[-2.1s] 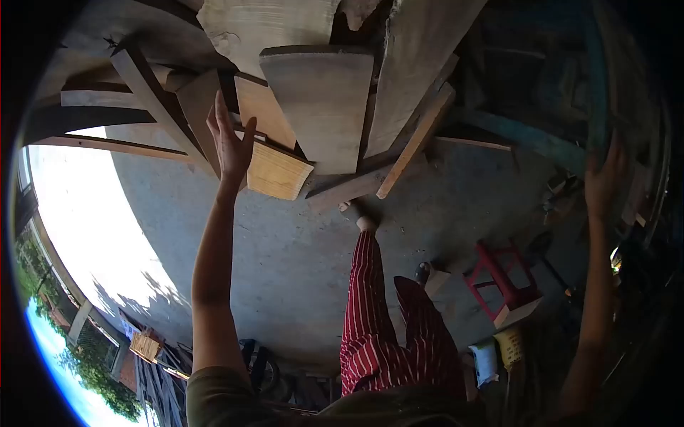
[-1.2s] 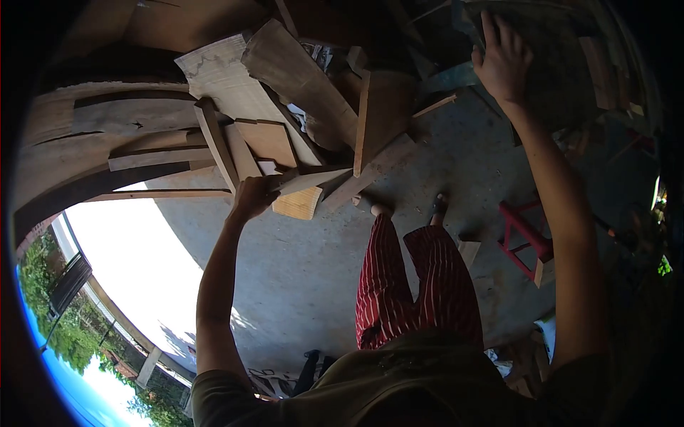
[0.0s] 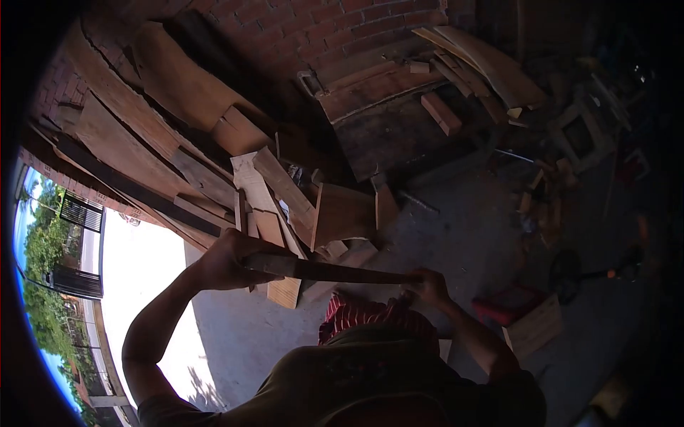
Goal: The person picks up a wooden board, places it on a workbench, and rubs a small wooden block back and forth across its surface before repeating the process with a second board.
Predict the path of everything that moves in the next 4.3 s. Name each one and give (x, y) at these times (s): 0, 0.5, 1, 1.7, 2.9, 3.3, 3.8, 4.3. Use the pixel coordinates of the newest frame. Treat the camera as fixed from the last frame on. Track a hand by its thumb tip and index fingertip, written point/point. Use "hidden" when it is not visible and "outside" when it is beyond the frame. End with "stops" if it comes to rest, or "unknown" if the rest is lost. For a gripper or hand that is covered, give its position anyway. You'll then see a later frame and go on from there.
long flat wooden board: (340, 273) (420, 195) (430, 162) (420, 153) (404, 145) stops
left hand: (273, 282)/(284, 254) (327, 172)/(318, 171) (405, 161)/(417, 177) (417, 150)/(433, 144) (410, 167)/(400, 168) (414, 200)/(416, 209) (413, 197)/(415, 208) (415, 194)/(418, 207)
right hand: (402, 288)/(404, 277) (468, 245)/(475, 247) (446, 159)/(455, 166) (457, 164)/(455, 187) (442, 155)/(446, 165) (434, 165)/(440, 172) stops

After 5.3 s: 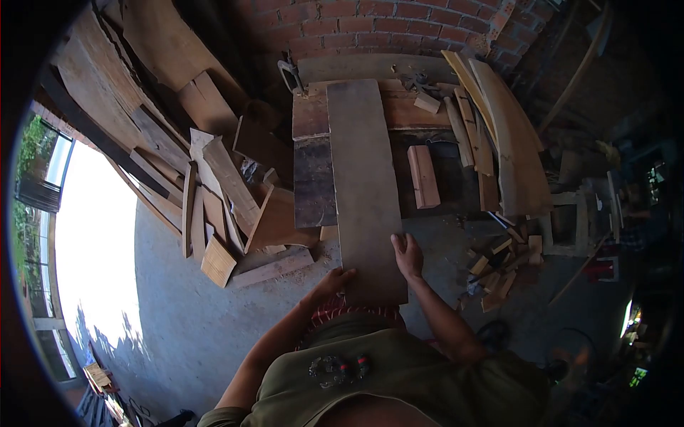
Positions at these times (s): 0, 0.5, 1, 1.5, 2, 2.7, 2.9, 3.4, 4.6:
small wooden block: (423, 176) (422, 172) (364, 209) (339, 105) (344, 120) (370, 99) (369, 74) (371, 195) (353, 208)
left hand: (354, 268)/(357, 272) (335, 267)/(332, 265) (367, 222)/(354, 198) (335, 112)/(332, 96) (339, 128)/(334, 108) (366, 101)/(355, 84) (366, 71)/(358, 61) (369, 208)/(350, 182) (352, 221)/(329, 197)
right hand: (394, 236)/(402, 234) (411, 187)/(431, 165) (363, 233)/(372, 204) (337, 122)/(341, 94) (338, 141)/(345, 110) (360, 114)/(368, 89) (359, 86)/(369, 67) (369, 216)/(370, 185) (356, 234)/(348, 204)

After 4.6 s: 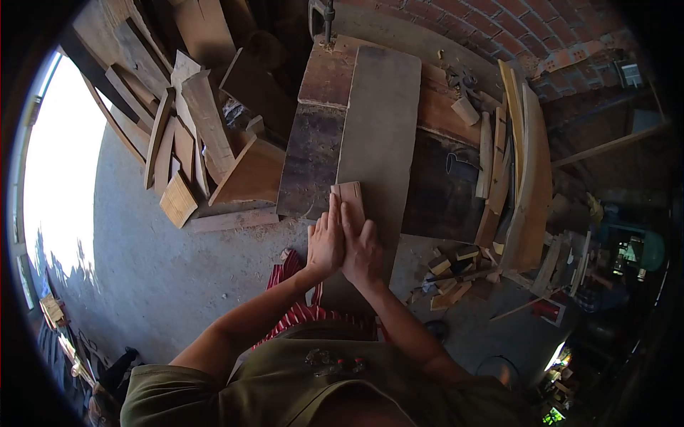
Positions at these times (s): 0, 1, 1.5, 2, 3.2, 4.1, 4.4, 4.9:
small wooden block: (349, 209) (343, 232) (376, 56) (385, 222) (384, 245) (362, 254) (364, 120) (350, 201)
left hand: (346, 229)/(327, 194) (339, 253)/(318, 220) (373, 59)/(364, 40) (376, 234)/(372, 199) (369, 262)/(371, 224) (351, 276)/(345, 238) (355, 135)/(345, 102) (343, 219)/(329, 185)
right hand: (346, 243)/(348, 210) (338, 265)/(341, 233) (366, 75)/(380, 48) (371, 241)/(390, 211) (367, 270)/(382, 241) (351, 283)/(358, 252) (356, 148)/(362, 111) (344, 230)/(348, 199)

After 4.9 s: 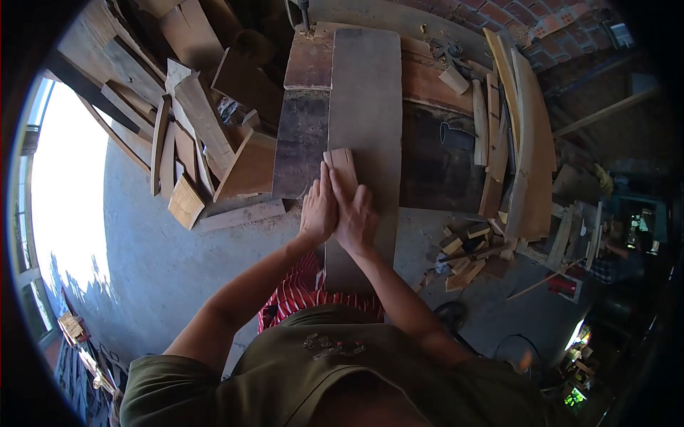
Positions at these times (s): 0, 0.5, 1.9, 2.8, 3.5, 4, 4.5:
long flat wooden board: (366, 155) (366, 155) (366, 155) (355, 161) (305, 167) (312, 178) (342, 215)
small wooden block: (343, 177) (345, 82) (403, 81) (443, 210) stops
left hand: (336, 196)/(319, 163) (339, 97)/(322, 71) (390, 90)/(382, 66) (322, 244)/(324, 243) (213, 271)/(228, 266) (217, 249)/(229, 252) (202, 219)/(211, 220)
right hand: (338, 205)/(337, 172) (342, 110)/(337, 75) (382, 101)/(395, 72) (363, 246)/(385, 235) (272, 263)/(287, 251) (287, 164)/(285, 131) (303, 203)/(342, 194)

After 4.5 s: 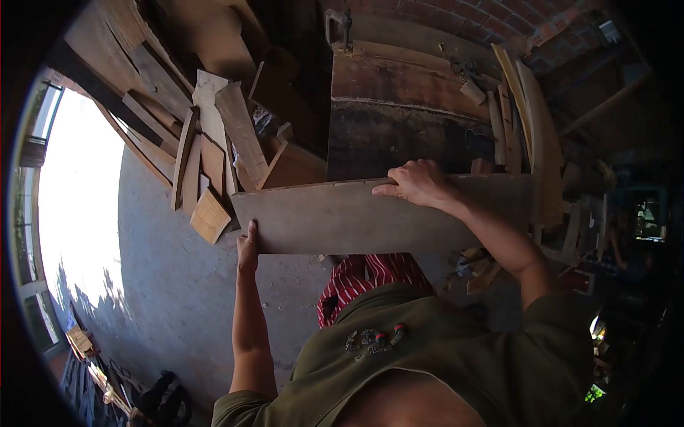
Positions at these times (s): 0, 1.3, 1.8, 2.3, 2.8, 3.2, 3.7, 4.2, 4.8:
long flat wooden board: (385, 216) (389, 171) (393, 161) stops
small wooden block: (481, 168) (481, 168) (472, 180) (391, 125) (382, 43) (406, 155) (427, 65) (416, 134) (406, 165)
left hand: (252, 221)/(258, 224) (377, 217)/(368, 218) (366, 215)/(354, 200) (384, 133)/(368, 113) (380, 40)/(366, 32) (402, 164)/(383, 142) (426, 64)/(417, 47) (407, 147)/(402, 121) (311, 281)/(286, 215)
right hand: (375, 194)/(404, 187) (428, 163)/(436, 178) (460, 191)/(483, 174) (389, 145)/(397, 116) (378, 57)/(388, 37) (401, 176)/(413, 149) (416, 79)/(431, 59) (405, 155)/(421, 125) (397, 187)/(410, 155)

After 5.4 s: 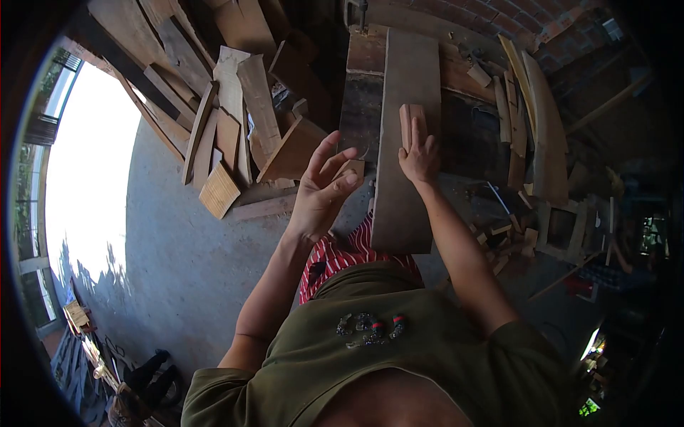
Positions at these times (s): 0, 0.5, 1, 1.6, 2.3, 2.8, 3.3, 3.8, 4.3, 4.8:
small wooden block: (414, 130) (417, 110) (401, 30) (427, 93) (433, 81) (432, 76) (435, 51) (417, 94) (430, 36) (403, 86)
left hand: (354, 179)/(336, 134) (416, 124)/(412, 99) (402, 30)/(394, 19) (429, 110)/(424, 85) (428, 94)/(426, 75) (419, 92)/(425, 74) (419, 63)/(419, 59) (414, 100)/(401, 91) (427, 37)/(420, 41) (400, 97)/(386, 87)
right hand: (403, 151)/(418, 120) (410, 132)/(422, 107) (395, 41)/(405, 23) (418, 113)/(431, 91) (423, 96)/(438, 75) (424, 94)/(435, 71) (427, 61)/(440, 45) (408, 108)/(424, 87) (420, 46)/(435, 31) (399, 103)/(409, 79)

